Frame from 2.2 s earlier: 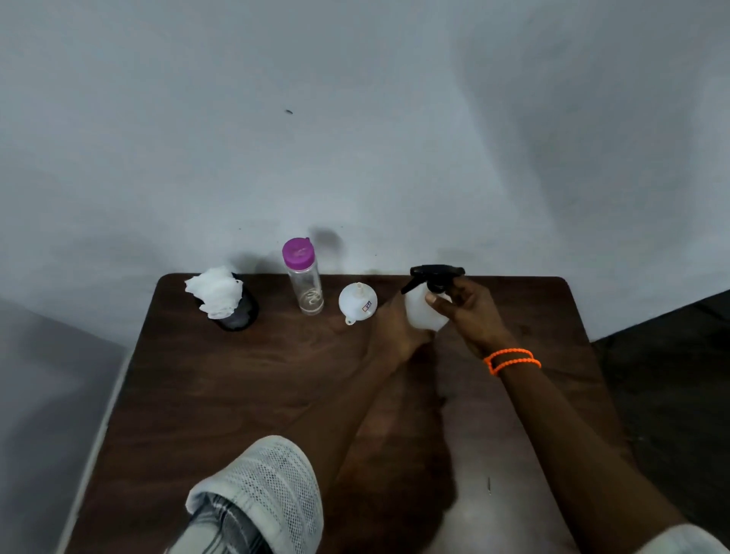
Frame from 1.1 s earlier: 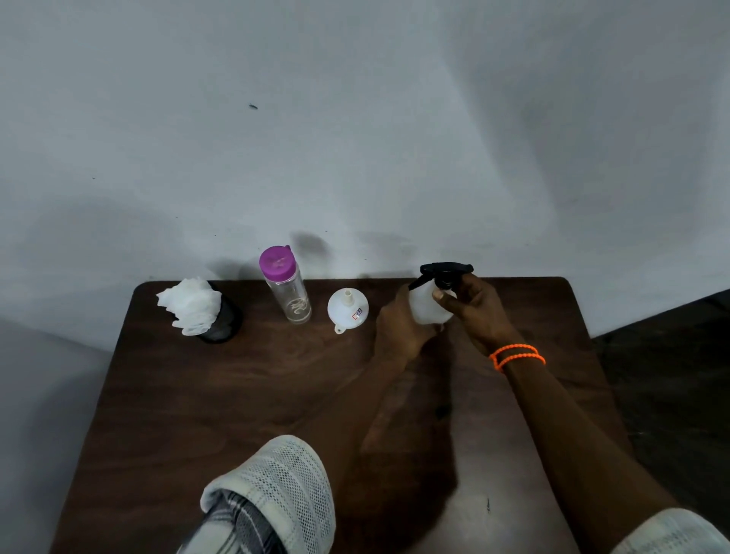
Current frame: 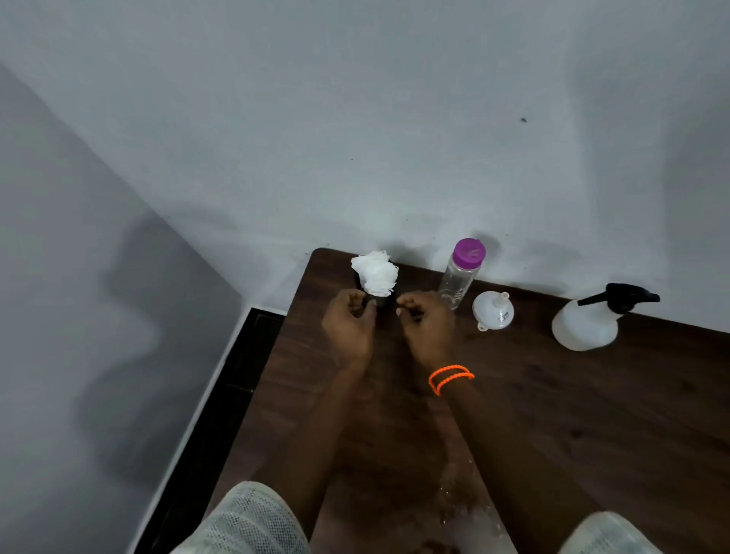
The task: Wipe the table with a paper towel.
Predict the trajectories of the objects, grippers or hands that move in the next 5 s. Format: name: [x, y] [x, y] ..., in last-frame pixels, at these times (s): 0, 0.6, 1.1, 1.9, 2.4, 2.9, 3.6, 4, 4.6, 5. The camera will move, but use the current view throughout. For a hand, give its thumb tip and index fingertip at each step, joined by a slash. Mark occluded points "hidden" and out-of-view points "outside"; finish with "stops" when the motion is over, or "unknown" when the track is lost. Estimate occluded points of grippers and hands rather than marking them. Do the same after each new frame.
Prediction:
white paper towel: hidden [375, 292] [377, 287] [407, 290] [413, 397] [397, 399] [414, 392] [417, 385] [405, 367] [405, 367]
left hand: [371, 306]/[365, 300] [368, 303]/[366, 295] [377, 300]/[369, 287] [389, 298]/[386, 296] [405, 387]/[395, 382] [385, 420]/[383, 401] [400, 386]/[402, 391] [400, 394]/[404, 384] [369, 392]/[376, 368] [391, 394]/[390, 361]
right hand: [403, 315]/[399, 303] [386, 304]/[382, 296] [395, 303]/[389, 297] [437, 279]/[441, 279] [442, 419]/[444, 403] [431, 417]/[425, 401] [423, 396]/[421, 377] [431, 379]/[426, 378] [427, 393]/[421, 371] [400, 394]/[409, 363]

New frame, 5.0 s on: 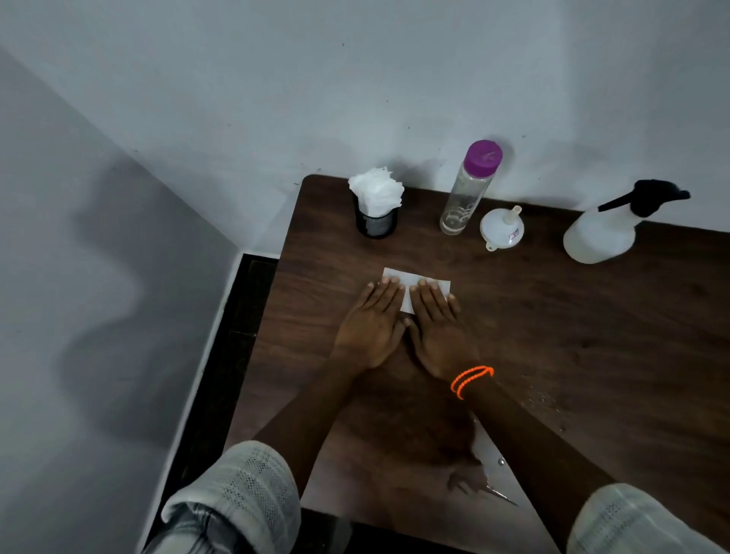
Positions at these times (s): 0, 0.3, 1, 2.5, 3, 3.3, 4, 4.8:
white paper towel: [414, 292] [409, 325] [423, 438] [447, 401] [536, 426] [545, 333] [402, 298] [470, 491]
left hand: [402, 319]/[398, 288] [398, 358]/[394, 322] [415, 488]/[406, 436] [436, 453]/[432, 401] [531, 479]/[523, 423] [540, 365]/[527, 325] [387, 332]/[384, 297] [458, 551]/[454, 488]
right hand: [411, 319]/[417, 289] [408, 356]/[414, 322] [431, 479]/[429, 435] [451, 439]/[453, 398] [541, 465]/[546, 426] [546, 360]/[546, 332] [404, 332]/[404, 300] [479, 541]/[480, 492]

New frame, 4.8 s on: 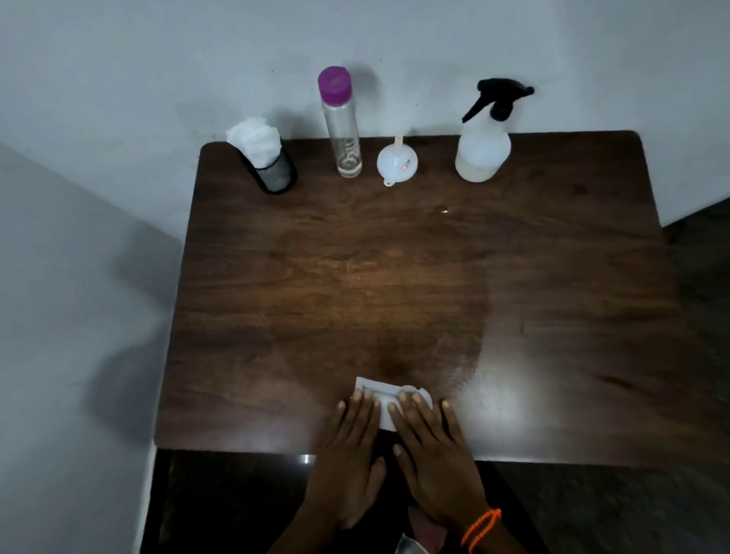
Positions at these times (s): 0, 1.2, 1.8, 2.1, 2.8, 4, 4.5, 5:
white paper towel: [390, 406] [432, 221] [520, 275] [512, 363] [441, 198] [289, 304] [290, 261] [326, 367]
left hand: [383, 458]/[375, 406] [422, 253]/[414, 222] [505, 303]/[501, 272] [492, 399]/[499, 356] [430, 225]/[426, 200] [287, 350]/[276, 308] [282, 292]/[274, 265] [324, 412]/[308, 369]
right hand: [401, 446]/[398, 404] [432, 249]/[432, 225] [512, 310]/[522, 279] [499, 402]/[508, 374] [436, 224]/[443, 198] [296, 333]/[293, 300] [293, 293]/[294, 264] [336, 403]/[330, 367]

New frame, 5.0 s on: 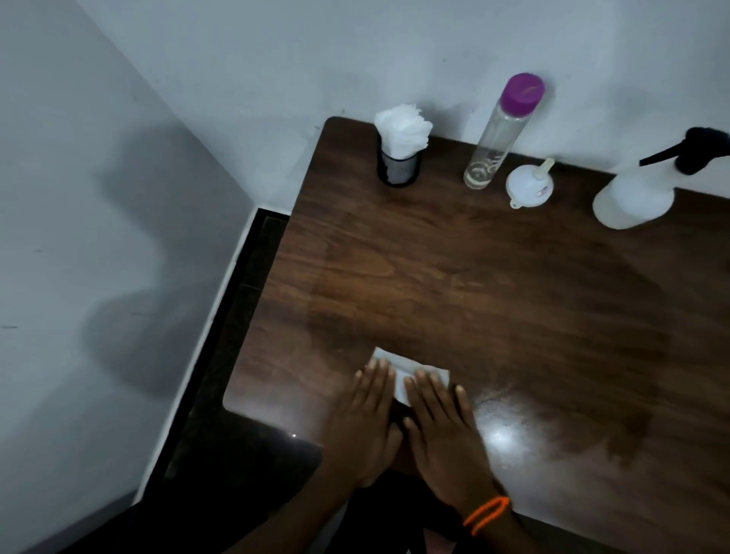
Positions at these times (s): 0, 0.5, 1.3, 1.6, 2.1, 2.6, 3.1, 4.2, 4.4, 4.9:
white paper towel: [408, 378] [449, 323] [521, 294] [564, 350] [626, 257] [535, 356] [552, 343] [618, 330] [682, 351] outside
left hand: [398, 424]/[389, 375] [429, 364]/[426, 320] [498, 329]/[494, 290] [546, 389]/[547, 345] [615, 282]/[596, 252] [521, 402]/[521, 355] [536, 370]/[524, 336] [606, 328]/[606, 316] [670, 343]/[669, 333] outside
right hand: [413, 419]/[414, 380] [447, 361]/[455, 326] [516, 331]/[523, 300] [556, 393]/[565, 357] [622, 283]/[623, 259] [537, 393]/[536, 358] [563, 365]/[558, 335] [628, 337]/[623, 331] [687, 357]/[699, 347] outside

